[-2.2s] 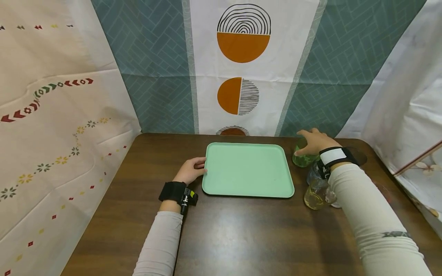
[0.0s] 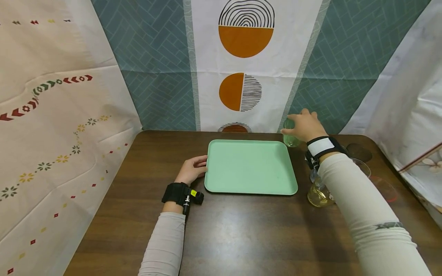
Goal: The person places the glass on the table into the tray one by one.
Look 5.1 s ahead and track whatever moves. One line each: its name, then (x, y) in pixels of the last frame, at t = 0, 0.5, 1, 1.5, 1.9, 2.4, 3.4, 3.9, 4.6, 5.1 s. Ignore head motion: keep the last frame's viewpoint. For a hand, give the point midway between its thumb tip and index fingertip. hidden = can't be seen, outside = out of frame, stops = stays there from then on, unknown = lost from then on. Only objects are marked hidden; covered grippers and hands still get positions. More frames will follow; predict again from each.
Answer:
green glass: (292, 133) (279, 129) (265, 129) (252, 130) (243, 132) (233, 133) (219, 141) stops
right hand: (283, 124) (272, 120) (258, 122) (243, 123) (235, 126) (224, 129) (210, 135) stops

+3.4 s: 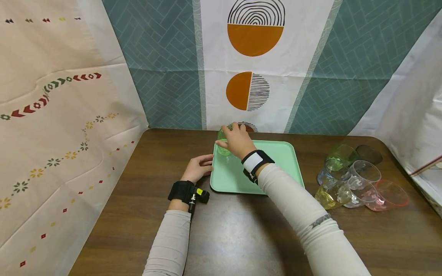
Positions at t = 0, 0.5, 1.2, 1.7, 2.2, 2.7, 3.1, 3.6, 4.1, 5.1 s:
right hand: (217, 135) (216, 135) (214, 135) (214, 135) (214, 133) (232, 127) (252, 122) (278, 118) (301, 120) (325, 139)

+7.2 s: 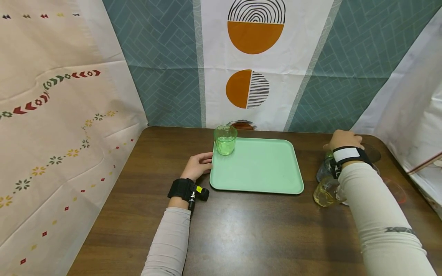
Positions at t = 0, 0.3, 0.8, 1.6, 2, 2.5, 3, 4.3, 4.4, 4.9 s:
green glass: (331, 158) (330, 156) (327, 155) (326, 151) (320, 148) (310, 145) (301, 143) (272, 146) (270, 146) (259, 149)
right hand: (330, 144) (328, 142) (326, 142) (323, 138) (314, 135) (304, 132) (293, 130) (262, 137) (261, 137) (251, 141)

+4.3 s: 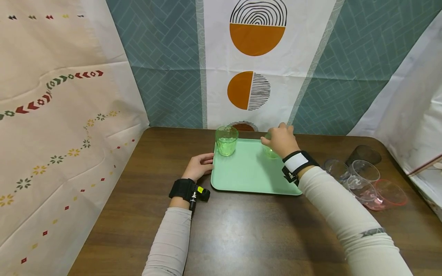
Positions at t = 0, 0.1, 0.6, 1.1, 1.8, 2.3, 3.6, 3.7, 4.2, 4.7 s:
green glass: (274, 146) (272, 146) (261, 150) (252, 152) (240, 157) (233, 159) (223, 160) stops
right hand: (263, 138) (262, 138) (252, 142) (243, 144) (231, 149) (223, 152) (213, 152) stops

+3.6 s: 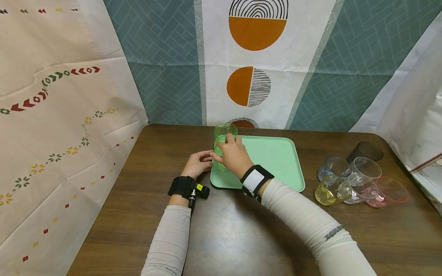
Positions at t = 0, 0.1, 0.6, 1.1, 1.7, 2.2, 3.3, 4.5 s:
right hand: (213, 150) (213, 149) (212, 150) (214, 149) (230, 145) (257, 139) (311, 147) (325, 160)

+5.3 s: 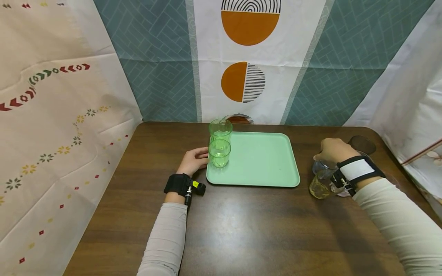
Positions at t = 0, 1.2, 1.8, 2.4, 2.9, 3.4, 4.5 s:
blue glass: (323, 165) (320, 162) (316, 159) (300, 158) (284, 157) (270, 157) (248, 159)
right hand: (317, 158) (312, 157) (307, 150) (289, 149) (275, 151) (262, 151) (239, 154)

